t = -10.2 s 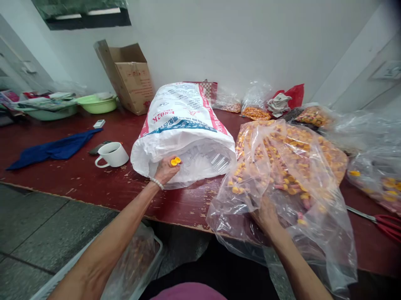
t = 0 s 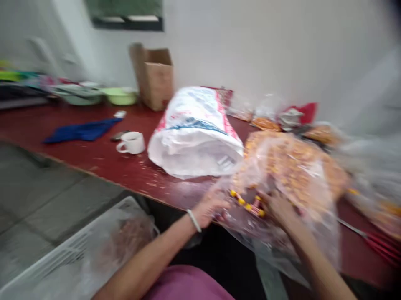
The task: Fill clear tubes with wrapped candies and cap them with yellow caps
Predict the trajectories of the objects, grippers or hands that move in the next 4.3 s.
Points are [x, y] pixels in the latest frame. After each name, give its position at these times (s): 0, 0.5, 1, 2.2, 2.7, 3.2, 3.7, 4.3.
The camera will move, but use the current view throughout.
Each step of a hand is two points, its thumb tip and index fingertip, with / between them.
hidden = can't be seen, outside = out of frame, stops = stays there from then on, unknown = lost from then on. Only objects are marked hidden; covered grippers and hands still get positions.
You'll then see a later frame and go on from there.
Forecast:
clear tube for candies: hidden [227, 218] [228, 223] [231, 226] [233, 233] [232, 235] [191, 214] [195, 235]
red wrapped candy with yellow cap: hidden [264, 210] [236, 218] hidden hidden hidden hidden hidden
red wrapped candy with yellow cap: hidden hidden hidden [244, 228] [243, 233] [232, 231] [198, 211] hidden
left hand: [236, 207]/[235, 194] [243, 228]/[243, 219] [245, 237]/[242, 232] [238, 237]/[243, 233] [242, 249]/[241, 245] [241, 252]/[239, 246] [207, 215]/[202, 220] [205, 242]/[203, 237]
right hand: [253, 191]/[254, 187] [270, 209]/[267, 212] [236, 241]/[241, 213] [257, 238]/[241, 219] [255, 242]/[237, 217] [255, 251]/[237, 232] [263, 220]/[262, 210] [192, 249]/[189, 220]

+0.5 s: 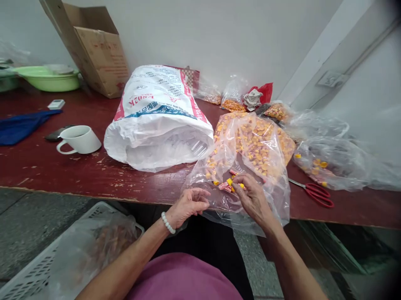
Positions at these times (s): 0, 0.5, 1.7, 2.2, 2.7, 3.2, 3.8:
clear tube for candies: [197, 200] [197, 205] [201, 206] [204, 212] [202, 214] [160, 206] [165, 226]
red wrapped candy with yellow cap: [228, 184] [203, 199] hidden hidden hidden hidden hidden
red wrapped candy with yellow cap: hidden hidden [211, 206] [210, 210] [202, 211] [167, 202] hidden
left hand: [211, 205]/[212, 197] [212, 213]/[210, 209] [208, 215]/[212, 209] [212, 223]/[211, 220] [211, 227]/[209, 222] [176, 203]/[172, 209] [176, 230]/[174, 225]
right hand: [233, 183]/[231, 185] [203, 220]/[207, 193] [222, 211]/[207, 199] [221, 214]/[203, 198] [221, 222]/[204, 211] [228, 194]/[227, 185] [165, 239]/[157, 213]

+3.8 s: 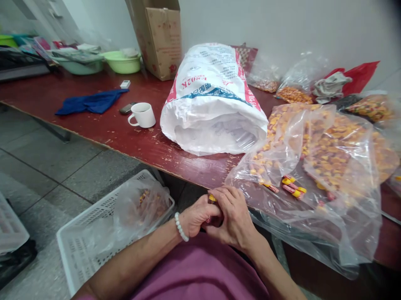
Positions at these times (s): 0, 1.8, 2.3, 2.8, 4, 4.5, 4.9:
clear tube for candies: [214, 208] [140, 188] hidden hidden hidden hidden hidden
red wrapped candy with yellow cap: hidden hidden hidden hidden [268, 210] [261, 203] [263, 203]
red wrapped candy with yellow cap: hidden hidden hidden hidden [314, 194] [314, 194] [301, 190]
left hand: [225, 216]/[222, 211] [155, 185]/[151, 182] [185, 164]/[187, 160] [260, 148]/[254, 143] [266, 225]/[257, 211] [269, 222]/[260, 208] [271, 220]/[262, 206]
right hand: [210, 220]/[207, 194] [225, 211]/[235, 183] [278, 191]/[282, 182] [289, 193]/[291, 184] [289, 220]/[271, 201] [302, 218]/[287, 200] [303, 194]/[294, 188]

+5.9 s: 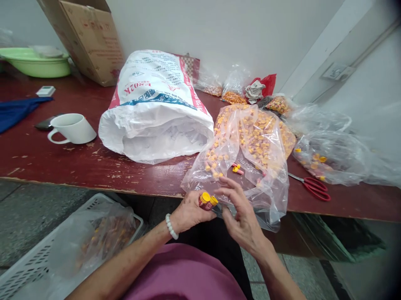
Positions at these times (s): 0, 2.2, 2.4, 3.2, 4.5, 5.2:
clear tube for candies: hidden hidden hidden [159, 151] [192, 155] [193, 181]
red wrapped candy with yellow cap: hidden hidden hidden hidden [231, 166] [197, 182]
left hand: [216, 216]/[211, 208] [189, 133]/[189, 129] [183, 141]/[187, 136] [164, 148]/[162, 144] [197, 163]/[198, 154] [202, 194]/[205, 182]

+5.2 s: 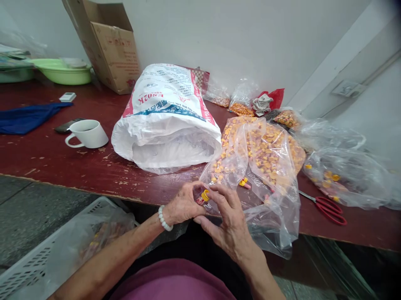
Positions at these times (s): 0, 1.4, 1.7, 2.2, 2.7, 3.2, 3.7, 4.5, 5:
clear tube for candies: [199, 195] [204, 202] [208, 206] [211, 218] [209, 219] [204, 204] [214, 216] [212, 216] [194, 223]
red wrapped candy with yellow cap: [204, 197] [208, 201] [213, 209] [212, 216] [210, 211] [208, 204] [220, 219] hidden hidden
red wrapped candy with yellow cap: [245, 183] [244, 182] [244, 186] [218, 206] [215, 212] [211, 197] [220, 210] hidden hidden
red wrapped candy with yellow cap: hidden hidden hidden [249, 181] [249, 181] [244, 179] [238, 205] [213, 212] hidden
left hand: [208, 210]/[212, 196] [212, 211]/[212, 197] [210, 214]/[216, 202] [216, 237]/[218, 222] [213, 240]/[218, 234] [210, 217]/[213, 205] [210, 222]/[221, 213] [220, 234]/[225, 223] [199, 243]/[200, 233]
right hand: [200, 215]/[204, 195] [244, 182]/[240, 179] [247, 185]/[242, 184] [225, 231]/[217, 206] [210, 233]/[211, 213] [243, 178]/[240, 178] [238, 209]/[232, 198] [209, 232]/[208, 210] [182, 236]/[187, 208]

